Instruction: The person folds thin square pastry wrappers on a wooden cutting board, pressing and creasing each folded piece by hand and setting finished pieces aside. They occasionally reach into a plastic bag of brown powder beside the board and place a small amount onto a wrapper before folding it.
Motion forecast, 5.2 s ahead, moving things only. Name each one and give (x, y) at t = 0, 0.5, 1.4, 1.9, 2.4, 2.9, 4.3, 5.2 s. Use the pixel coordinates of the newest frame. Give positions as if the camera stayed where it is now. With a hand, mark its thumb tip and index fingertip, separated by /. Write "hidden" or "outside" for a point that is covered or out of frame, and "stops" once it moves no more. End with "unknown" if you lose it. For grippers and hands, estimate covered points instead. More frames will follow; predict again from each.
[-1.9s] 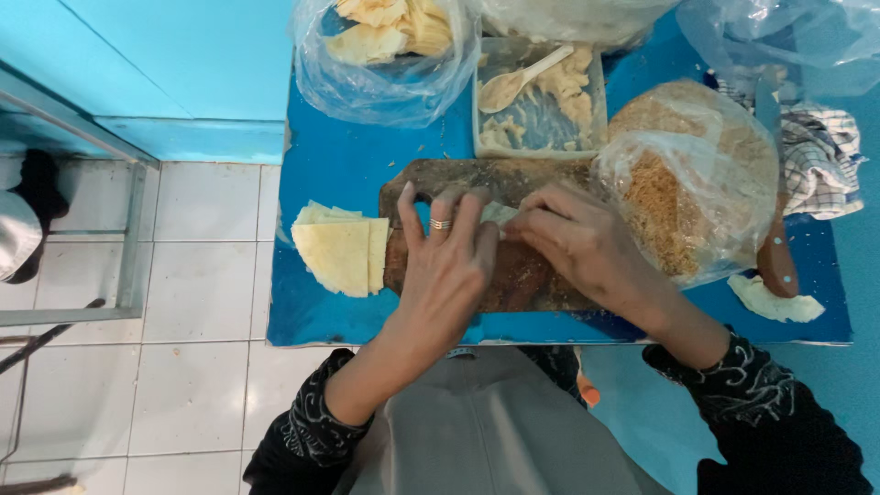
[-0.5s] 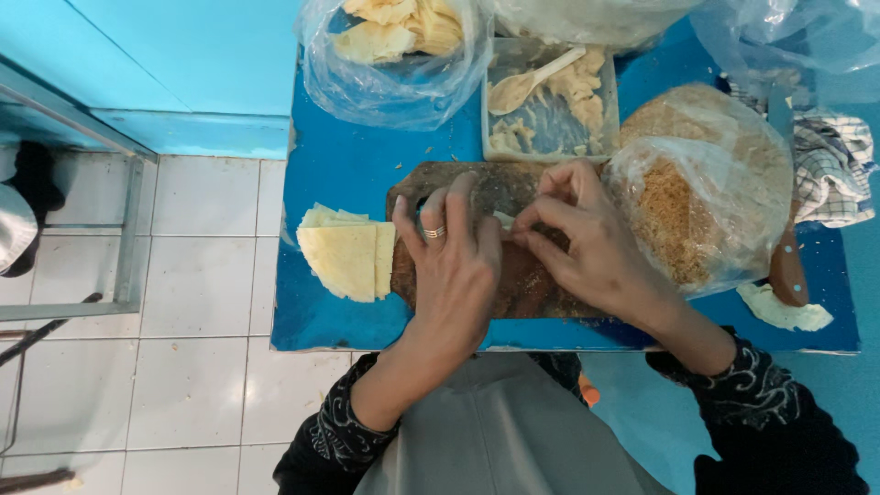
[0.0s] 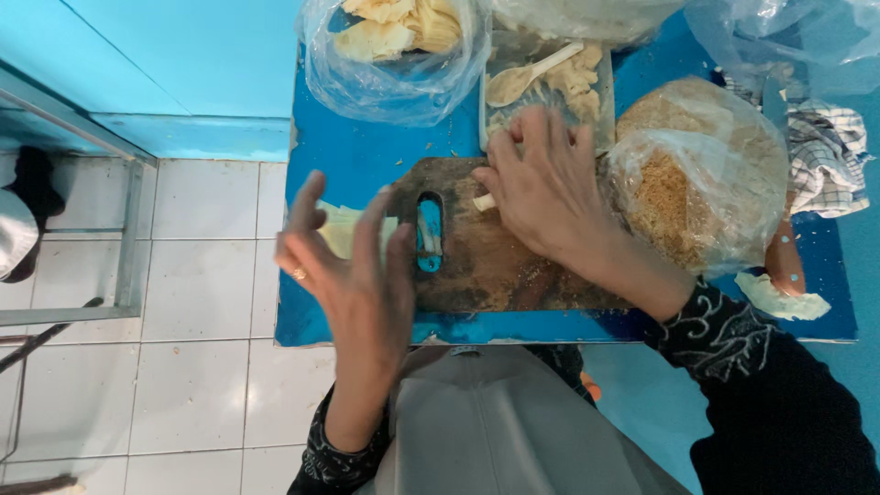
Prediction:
small stack of pastry wrappers: (349, 230) (336, 253) (478, 285) (584, 199) (498, 222) (509, 255) (375, 242) (375, 242)
left hand: (403, 231)/(389, 198) (345, 249)/(320, 215) (453, 285)/(439, 264) (501, 274)/(472, 201) (475, 255)/(489, 229) (493, 258)/(489, 238) (475, 274)/(459, 256) (484, 263)/(483, 269)
right hand: (479, 173)/(504, 159) (510, 220)/(513, 202) (483, 286)/(476, 209) (606, 222)/(610, 168) (494, 270)/(506, 235) (543, 262)/(532, 249) (526, 233)/(529, 225) (569, 240)/(561, 232)

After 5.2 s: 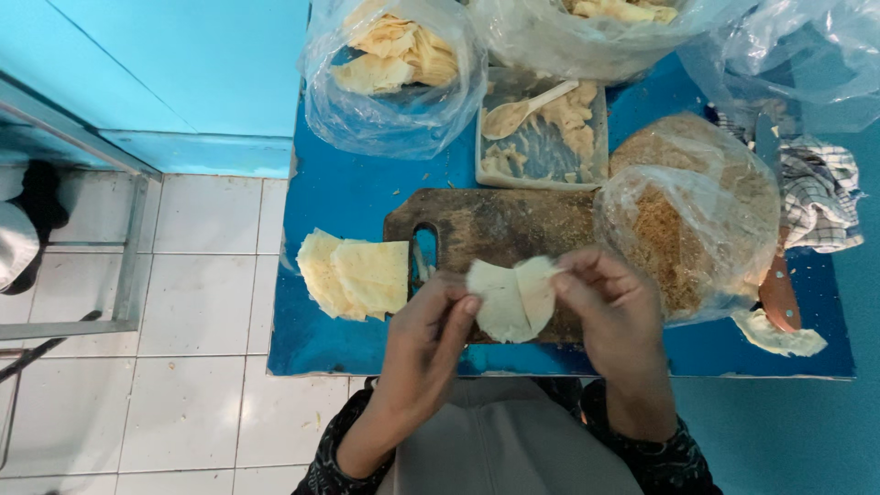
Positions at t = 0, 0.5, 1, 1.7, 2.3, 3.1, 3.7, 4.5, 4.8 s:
thin pastry wrapper: (536, 289) (496, 259) (495, 250) stops
thin pastry wrapper: (496, 300) (404, 281) (520, 301) (518, 276) (512, 284) (507, 269) (520, 276) (507, 277) (492, 266)
left hand: (475, 302)/(475, 307) (388, 310)/(390, 304) (495, 304)/(475, 312) (491, 303)/(493, 273) (491, 316)/(490, 278) (484, 311)/(485, 274) (486, 313)/(493, 279) (473, 294)/(465, 285) (466, 293)/(460, 288)
right hand: (562, 277)/(554, 268) (512, 299)/(504, 273) (529, 302)/(542, 251) (578, 242)/(567, 190) (538, 200)/(539, 183) (542, 248)/(506, 214) (688, 257)/(662, 208) (565, 293)/(587, 254) (501, 304)/(493, 269)

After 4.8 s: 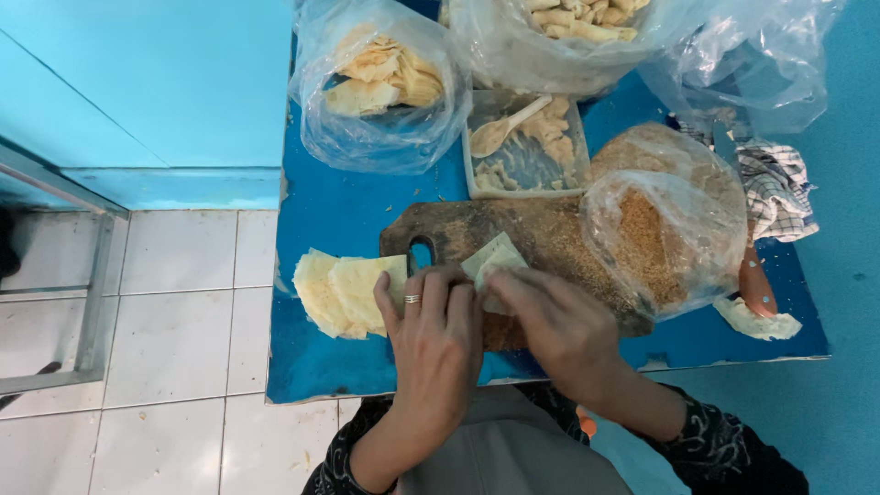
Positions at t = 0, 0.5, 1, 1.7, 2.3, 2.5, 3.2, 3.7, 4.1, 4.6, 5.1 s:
thin pastry wrapper: (496, 268) (509, 273) (510, 268) (513, 270) (518, 276) (519, 274) (520, 270) (519, 271) (524, 270) (514, 269) (518, 258)
left hand: (473, 297)/(467, 293) (498, 302)/(501, 280) (498, 296)/(502, 263) (501, 313)/(496, 295) (501, 308)/(508, 291) (509, 296)/(509, 287) (507, 293)/(510, 283) (501, 291)/(507, 275) (496, 293)/(508, 273) (499, 292)/(499, 269) (499, 294)/(492, 269)
right hand: (507, 306)/(500, 271) (543, 294)/(556, 282) (540, 292)/(541, 276) (531, 307)/(527, 291) (538, 302)/(536, 287) (535, 309)/(536, 294) (541, 292)/(542, 279) (538, 295)/(539, 281) (540, 287)/(540, 257) (525, 256)/(534, 245) (523, 264)/(538, 237)

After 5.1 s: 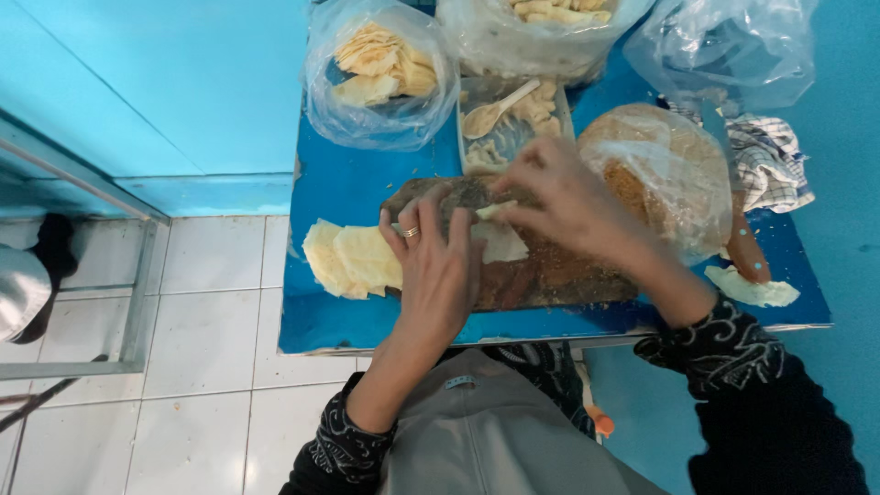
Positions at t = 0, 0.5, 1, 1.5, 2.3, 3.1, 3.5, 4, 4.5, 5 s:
thin pastry wrapper: (500, 242) (500, 242) (500, 242) (500, 242) (492, 235) (491, 229) (493, 222) stops
thin pastry wrapper: (495, 210) (581, 18) hidden hidden hidden hidden hidden hidden hidden hidden
left hand: (477, 242)/(468, 217) (478, 237)/(474, 219) (464, 226)/(451, 212) (464, 218)/(454, 203) (466, 215)/(474, 191) (464, 242)/(468, 221) (474, 236)/(472, 222) (466, 228)/(466, 223) (471, 221)/(474, 214) (475, 218)/(473, 205)
right hand: (498, 215)/(513, 192) (607, 49)/(602, 19) (630, 208)/(632, 187) (625, 210)/(637, 196) (514, 239)/(525, 233) (501, 241)/(499, 218) (497, 227)/(504, 219) (499, 238)/(502, 222) (501, 217)/(501, 209) (498, 214)/(505, 204)

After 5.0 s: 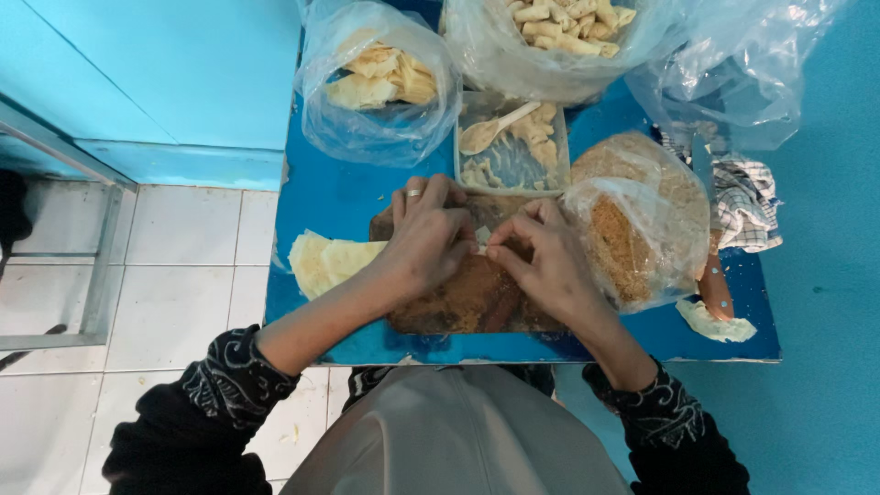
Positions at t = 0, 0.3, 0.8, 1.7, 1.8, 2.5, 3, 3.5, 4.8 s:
small stack of pastry wrappers: (351, 260) (351, 260) (351, 260) (348, 275) (355, 274) (441, 298) (557, 241) (490, 259) (448, 269)
thin pastry wrapper: (483, 241) (482, 241) (479, 241) (479, 224) (493, 222) hidden hidden hidden hidden
left hand: (468, 251)/(467, 240) (450, 261)/(463, 243) (464, 241)/(471, 228) (319, 270)/(306, 240) (333, 274)/(322, 238) (419, 310)/(417, 288) (424, 283)/(406, 252) (478, 260)/(489, 248) (432, 271)/(446, 261)
right hand: (492, 250)/(499, 241) (493, 260)/(489, 248) (481, 248)/(489, 238) (478, 235)/(483, 221) (501, 235)/(492, 215) (488, 336)/(478, 222) (577, 250)/(571, 197) (519, 246)/(546, 194) (471, 293)/(481, 256)

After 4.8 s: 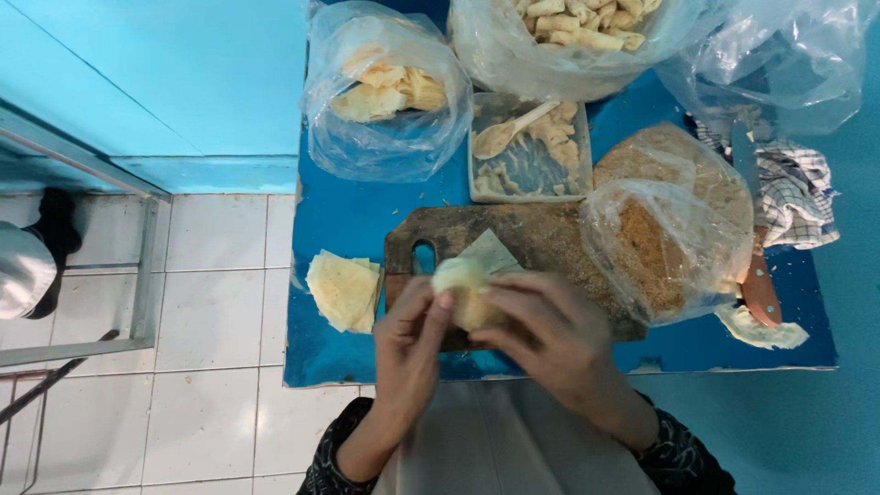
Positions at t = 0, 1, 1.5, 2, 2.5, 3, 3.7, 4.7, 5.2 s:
small stack of pastry wrappers: (465, 292) (418, 295) (487, 287) (485, 302) (492, 299) (407, 299) (497, 325) (494, 298) (492, 297)
thin pastry wrapper: hidden (483, 276) (482, 258) stops
left hand: (446, 300)/(460, 288) (405, 293)/(407, 282) (468, 315)/(479, 304) (474, 316)/(482, 297) (482, 316)/(482, 301) (397, 300)/(397, 288) (482, 331)/(461, 306) (465, 345)/(468, 304) (485, 340)/(473, 318)
right hand: (487, 324)/(495, 288) (496, 311)/(487, 287) (487, 323)/(515, 256) (503, 309)/(503, 285) (528, 303)/(517, 297) (490, 324)/(484, 297) (514, 323)/(509, 304) (496, 297)/(496, 238) (494, 299)/(491, 250)

